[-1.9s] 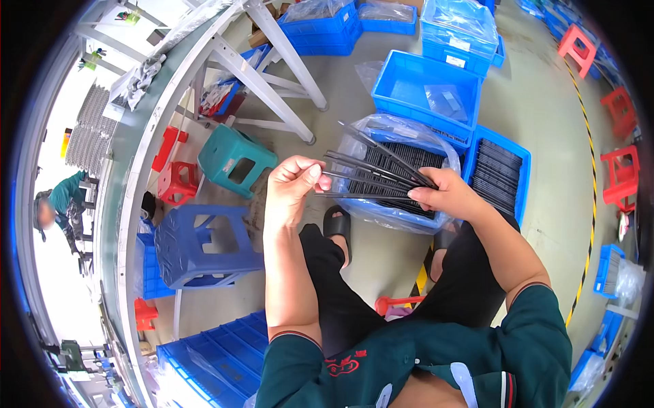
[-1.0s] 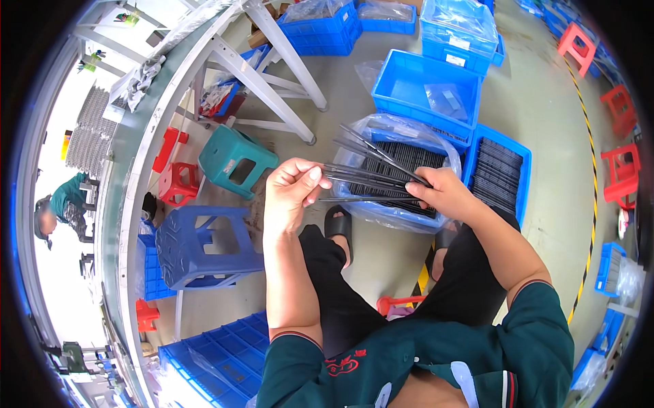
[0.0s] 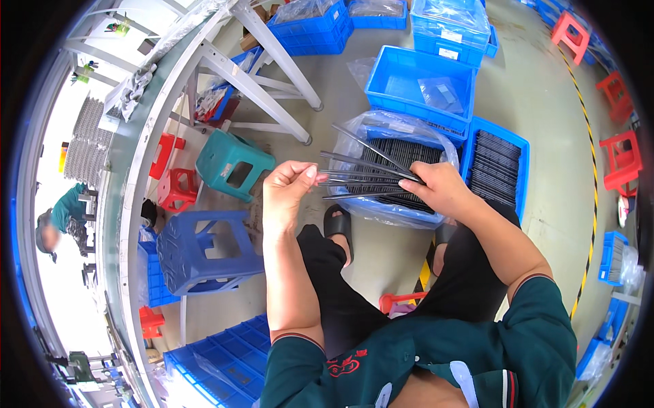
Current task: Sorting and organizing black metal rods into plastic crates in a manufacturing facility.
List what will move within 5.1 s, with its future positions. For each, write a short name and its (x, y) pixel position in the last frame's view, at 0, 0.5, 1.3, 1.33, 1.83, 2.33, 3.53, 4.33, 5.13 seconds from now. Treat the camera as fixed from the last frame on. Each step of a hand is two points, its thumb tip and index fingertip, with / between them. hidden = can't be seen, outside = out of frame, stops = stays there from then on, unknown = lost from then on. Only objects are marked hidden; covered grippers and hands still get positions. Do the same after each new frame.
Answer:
bundle of black metal rods: (376, 171) (374, 176) (370, 204) stops
left hand: (311, 167)/(313, 167) (320, 169)/(321, 170) (300, 164)/(307, 167) (301, 164)/(308, 168) (296, 165)/(303, 165) (316, 176)/(317, 176) (325, 176)/(328, 170) (317, 178)/(319, 169) (312, 170)/(314, 166)
right hand: (403, 184)/(420, 182) (401, 186)/(418, 183) (399, 208)/(403, 217) (399, 208)/(403, 217) (397, 205)/(403, 218) (396, 204)/(407, 216) (400, 202)/(413, 210) stops

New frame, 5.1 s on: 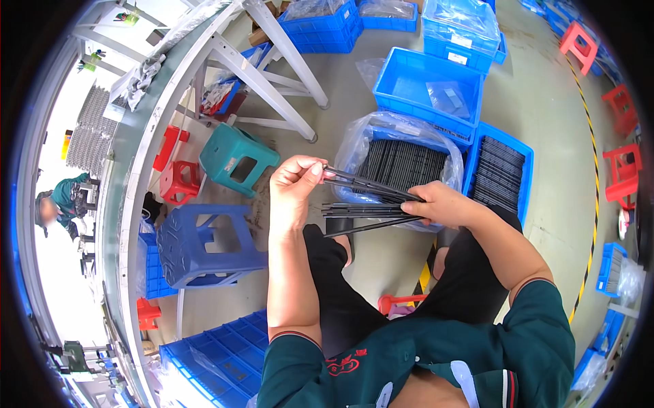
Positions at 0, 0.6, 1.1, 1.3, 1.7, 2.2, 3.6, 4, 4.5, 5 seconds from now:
bundle of black metal rods: (374, 200) (375, 201) (377, 201) (378, 199) (380, 196) (448, 109) (392, 153) (390, 155) (393, 149) (394, 149)
left hand: (320, 166)/(322, 163) (324, 173)/(325, 169) (333, 173)/(337, 165) (287, 162)/(290, 156) (334, 162)/(340, 176) (317, 153)/(330, 167) (312, 153)/(326, 145) (323, 153)/(327, 142) (319, 147)/(319, 134) (314, 156)/(327, 154)
right hand: (404, 207)/(414, 212) (405, 206)/(418, 210) (405, 204)/(419, 209) (408, 204)/(420, 213) (413, 207)/(419, 214) (438, 150)/(432, 156) (403, 194)/(402, 194) (400, 196)/(400, 196) (399, 197)/(397, 195) (407, 195)/(404, 190)

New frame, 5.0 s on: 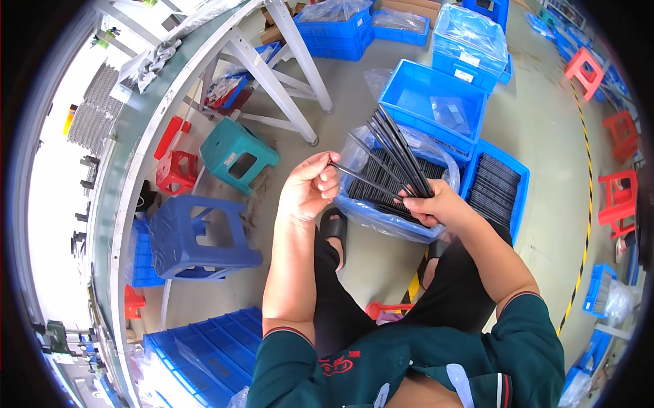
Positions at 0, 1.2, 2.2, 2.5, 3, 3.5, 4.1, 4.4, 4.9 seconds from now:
bundle of black metal rods: (399, 157) (386, 183) (490, 203) (486, 200) (483, 200) hidden hidden hidden hidden
left hand: (321, 156)/(333, 156) (348, 166)/(350, 165) (355, 162)/(358, 164) (360, 164)/(361, 166) (363, 164)/(365, 165) (358, 169)/(360, 170) (358, 171)/(362, 172) (352, 171)/(355, 171) (340, 170)/(345, 169)
right hand: (408, 202)/(404, 198) (406, 215)/(413, 204) (499, 218)/(506, 216) (496, 209)/(504, 204) (501, 202)/(499, 192) (499, 213)/(499, 205) (496, 210)/(496, 207) (495, 203)/(494, 197) (410, 184)/(409, 183)

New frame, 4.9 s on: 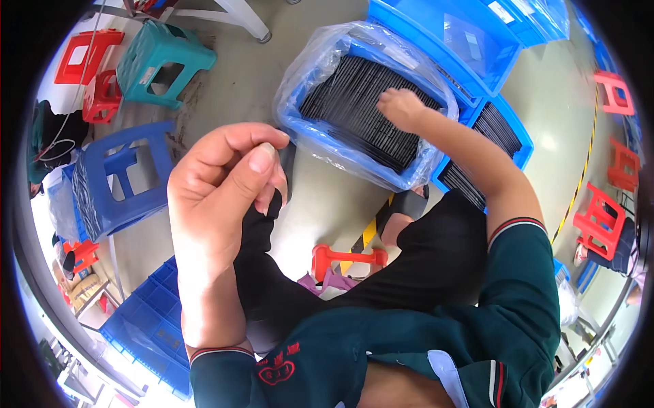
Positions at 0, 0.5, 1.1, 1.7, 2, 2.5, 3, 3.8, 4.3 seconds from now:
small metal blade: hidden (246, 155) (239, 163) (246, 155) (250, 156) (235, 166) (231, 165) hidden hidden
left hand: (264, 149)/(276, 138) (239, 160)/(249, 150) (235, 161)/(246, 153) (236, 153)/(246, 146) (244, 159)/(252, 150) (239, 165)/(244, 154) (229, 159)/(238, 152) (229, 152)/(239, 147) unknown
right hand: (388, 114)/(387, 112) (330, 134)/(326, 130) (347, 148)/(347, 145) (348, 145)/(341, 141) (353, 147)/(343, 142) (334, 147)/(334, 145) (322, 139)/(323, 140) (353, 145)/(348, 141) (344, 140)/(347, 145)

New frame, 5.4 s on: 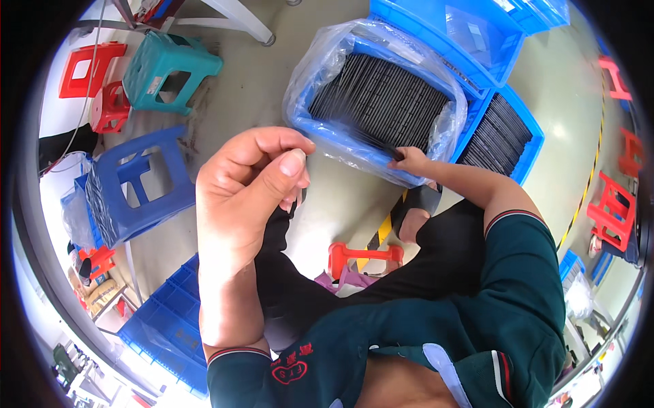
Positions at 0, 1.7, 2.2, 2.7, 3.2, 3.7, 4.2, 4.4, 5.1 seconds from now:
bundle of black metal rods: (370, 140) (428, 124) (429, 121) (435, 94) (428, 109) (425, 103) (411, 117) (408, 124) (408, 110)
left hand: (295, 151)/(302, 141) (267, 141)/(293, 130) (264, 119)/(291, 113) (235, 89)/(261, 82) (242, 115)/(260, 111) (235, 119)/(262, 114) (259, 132)/(268, 136) (258, 138)/(270, 137) (257, 144)/(280, 136)
right hand: (389, 168)/(396, 160) (454, 125)/(455, 121) (455, 130)/(458, 128) (450, 142)/(458, 154) (433, 177)/(439, 172) (434, 170)/(440, 168) (429, 178)/(446, 172) (428, 181)/(449, 174) (425, 169)/(438, 165)

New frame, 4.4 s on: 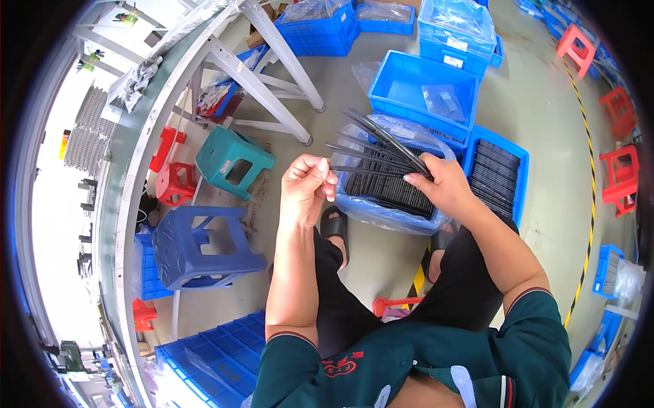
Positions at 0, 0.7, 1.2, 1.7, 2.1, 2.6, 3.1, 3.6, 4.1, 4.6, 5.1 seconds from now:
bundle of black metal rods: (388, 153) (389, 149) (385, 153) (380, 168) (378, 169) (379, 167) (380, 170) (379, 168) (380, 172) (378, 172) (376, 177)
left hand: (322, 161)/(327, 163) (322, 163)/(331, 161) (329, 168)/(331, 167) (319, 167)/(322, 166) (313, 168)/(315, 167) (324, 167)/(326, 170) (328, 168)/(329, 174) (319, 168)/(324, 167) (322, 173)/(330, 170) (337, 177)/(338, 174) (314, 167)/(315, 166)
right hand: (408, 178)/(421, 174) (408, 177)/(416, 175) (405, 180)/(415, 182) (404, 192)/(413, 194) (404, 193)/(411, 195) (403, 187)/(412, 190) (403, 188)/(421, 186) (402, 185)/(419, 183) (404, 188)/(417, 185) (401, 189)/(417, 188) (401, 193)/(415, 190)

